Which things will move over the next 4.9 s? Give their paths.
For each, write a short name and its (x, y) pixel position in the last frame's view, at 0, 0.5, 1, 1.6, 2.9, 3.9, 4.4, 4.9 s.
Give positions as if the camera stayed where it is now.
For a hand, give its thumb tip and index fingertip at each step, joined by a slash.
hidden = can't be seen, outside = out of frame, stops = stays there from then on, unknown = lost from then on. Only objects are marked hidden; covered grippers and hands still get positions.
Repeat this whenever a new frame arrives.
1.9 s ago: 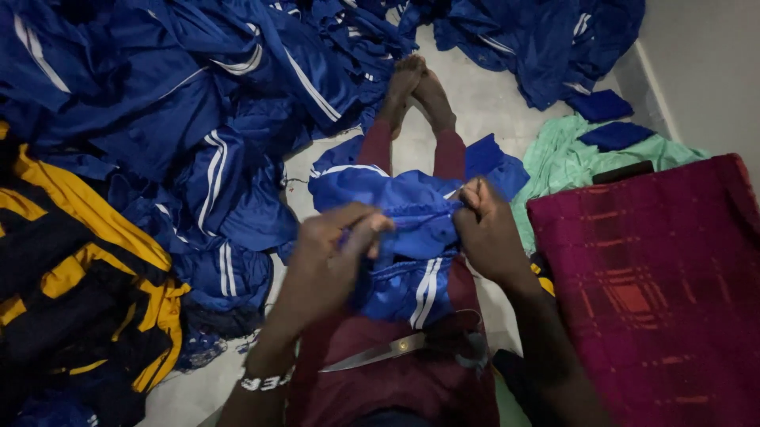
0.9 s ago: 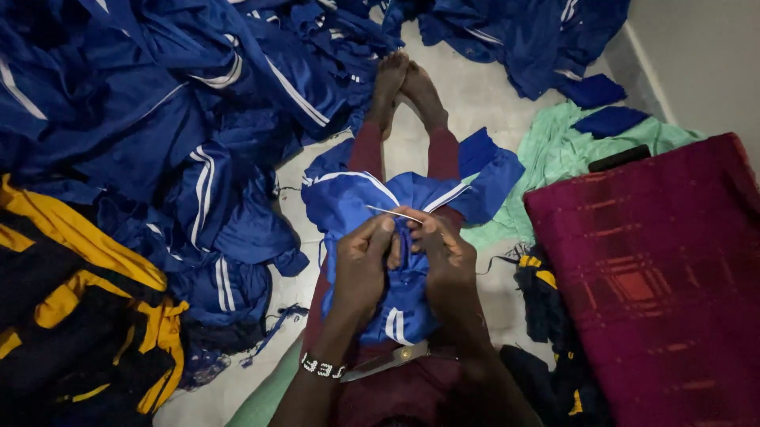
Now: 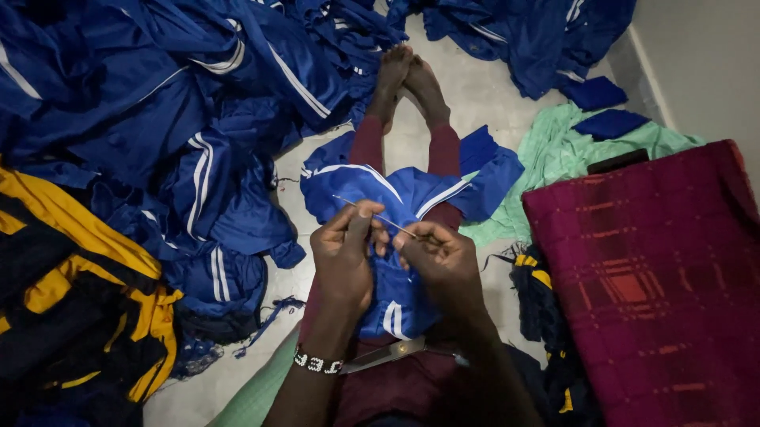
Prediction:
left hand: (367, 207)/(382, 210) (359, 205)/(368, 208) (383, 223)/(406, 226) (380, 225)/(407, 233) (391, 230)/(410, 247) (391, 234)/(409, 245) (371, 230)/(376, 218) (368, 231)/(387, 193)
right hand: (395, 242)/(399, 238) (447, 219)/(431, 222) (429, 206)/(420, 206) (414, 214)/(412, 205) (403, 222)/(398, 222) (402, 226)/(402, 221) (397, 219)/(395, 218) (405, 213)/(402, 214)

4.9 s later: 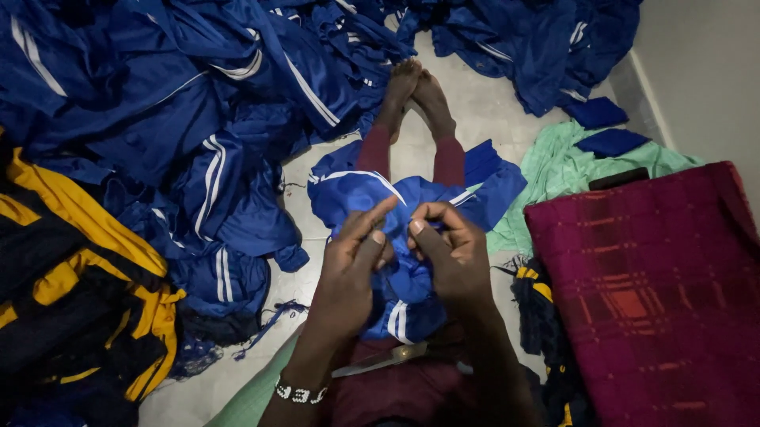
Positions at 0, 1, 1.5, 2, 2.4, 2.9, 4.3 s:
left hand: (378, 235)/(397, 199) (393, 232)/(382, 218) (393, 241)/(381, 217) (394, 239)/(385, 221) (396, 240)/(383, 226) (397, 240)/(384, 227) (395, 239)/(393, 226)
right hand: (414, 219)/(410, 220) (400, 223)/(394, 223) (398, 230)/(397, 231) (397, 234)/(392, 224) (402, 232)/(398, 234) (400, 234)/(398, 238) (402, 234)/(420, 206)

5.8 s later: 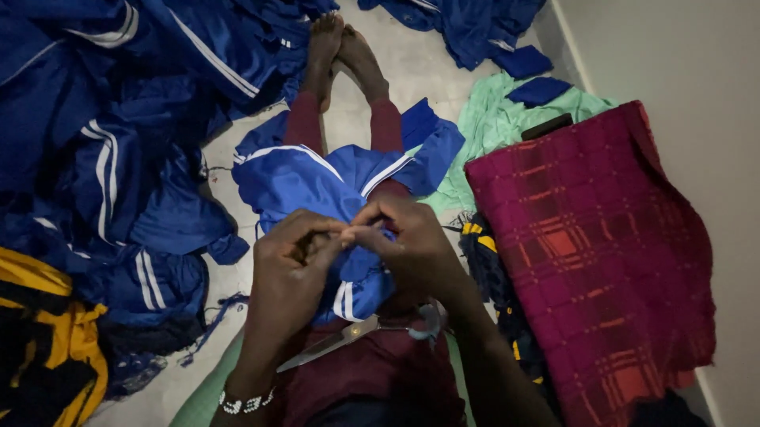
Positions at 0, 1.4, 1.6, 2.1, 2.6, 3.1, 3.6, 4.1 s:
blue track pants with white stripes: (332, 208) (316, 219) (321, 217) (325, 225) (320, 225) (323, 226) (317, 222) (334, 230)
long metal threading needle: hidden (371, 211) (396, 185) (370, 210) (383, 217) (388, 218) hidden hidden
left hand: (351, 237)/(348, 231) (373, 252)/(385, 206) (371, 247)/(382, 228) (355, 249)/(364, 214) (354, 248)/(367, 220) (347, 239)/(357, 233) (335, 224)/(338, 199) (332, 221)/(334, 213)
right hand: (346, 230)/(357, 229) (398, 212)/(394, 213) (412, 189)/(406, 213) (390, 202)/(404, 211) (393, 207)/(401, 217) (363, 232)/(375, 231) (348, 224)/(339, 204) (339, 215)/(336, 201)

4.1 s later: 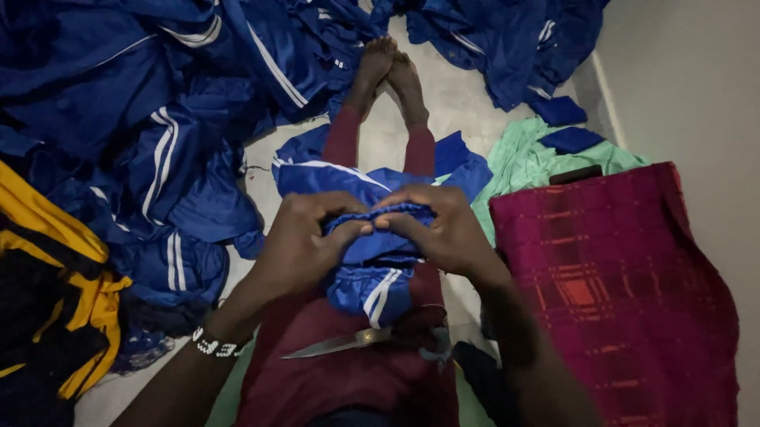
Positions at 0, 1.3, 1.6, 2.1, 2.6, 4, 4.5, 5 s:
blue track pants with white stripes: (368, 237) (379, 199) (381, 218) (364, 205) (364, 217) (375, 223) (373, 221) (370, 213)
long metal threading needle: hidden hidden hidden hidden (405, 172) (429, 198) (398, 185) (422, 181)
left hand: (370, 228)/(372, 220) (395, 169)/(376, 126) (348, 143)/(380, 178) (325, 164)/(357, 186) (394, 209)/(362, 180) (351, 200)/(367, 197) (339, 195)/(357, 200) (375, 238)/(376, 225)
right hand: (377, 224)/(376, 210) (403, 159)/(392, 166) (388, 158)/(374, 149) (393, 168)/(385, 158) (403, 164)/(377, 169) (477, 136)/(465, 183) (459, 135)/(435, 158) (397, 258)/(417, 246)

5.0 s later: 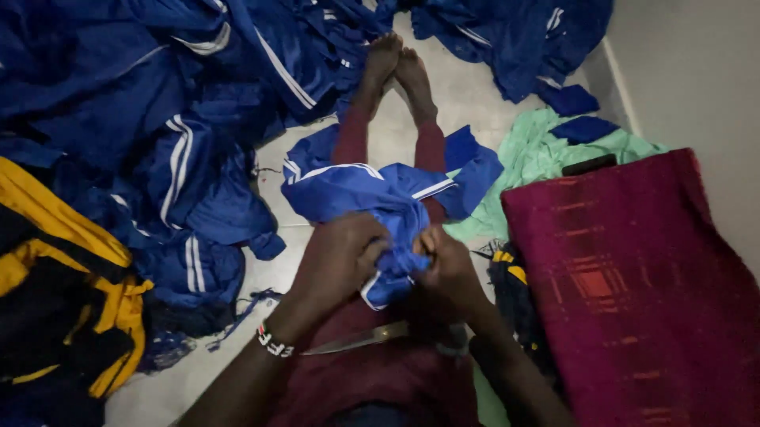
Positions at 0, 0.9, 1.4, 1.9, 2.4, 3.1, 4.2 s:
blue track pants with white stripes: (386, 219) (355, 200) (362, 226) (408, 187) (389, 201) (371, 197) (371, 197)
long metal threading needle: (437, 187) (460, 182) (552, 285) hidden hidden hidden (387, 259)
large tailor's scissors: (385, 333) (385, 333) (385, 333) (385, 333) (396, 334) (399, 324) (363, 282)
left hand: (390, 244)/(392, 231) (256, 125)/(254, 140) (147, 117)/(153, 135) (346, 95)/(353, 123) (326, 169)/(336, 181) (271, 213)/(285, 222) (232, 216)/(241, 217)
right hand: (413, 263)/(432, 251) (448, 221)/(464, 211) (539, 328)/(535, 319) (551, 166)/(546, 178) (447, 347)/(430, 330) (448, 343)/(419, 313) (401, 315)/(407, 278)

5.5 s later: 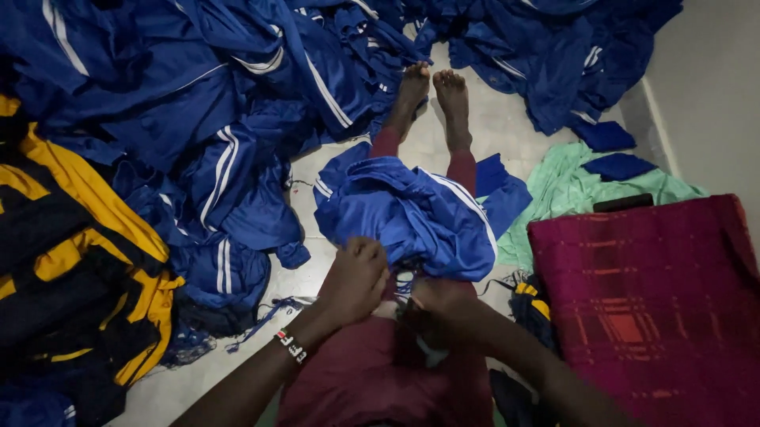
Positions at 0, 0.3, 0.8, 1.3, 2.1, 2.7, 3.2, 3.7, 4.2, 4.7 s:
blue track pants with white stripes: (406, 219) (406, 219) (406, 219) (392, 217) (25, 237) hidden hidden hidden hidden hidden
long metal threading needle: (414, 302) (445, 320) hidden hidden hidden (394, 162) (416, 181) (447, 208) (496, 249) (454, 265)
large tailor's scissors: (398, 311) (414, 348) (399, 362) (399, 362) hidden hidden hidden (417, 403) (397, 417) (397, 417)
left hand: (386, 275)/(386, 267) (416, 346)/(407, 335) (449, 218)/(451, 206) (431, 218)/(424, 205) outside outside unknown
right hand: (413, 313)/(414, 300) (448, 349)/(438, 329) (456, 229)/(473, 235) (448, 221)/(455, 231) (385, 184)/(397, 177) (375, 186)/(380, 187) (424, 222)/(406, 227) (501, 257)/(490, 260) (471, 248)/(474, 255) (459, 250)/(457, 239)

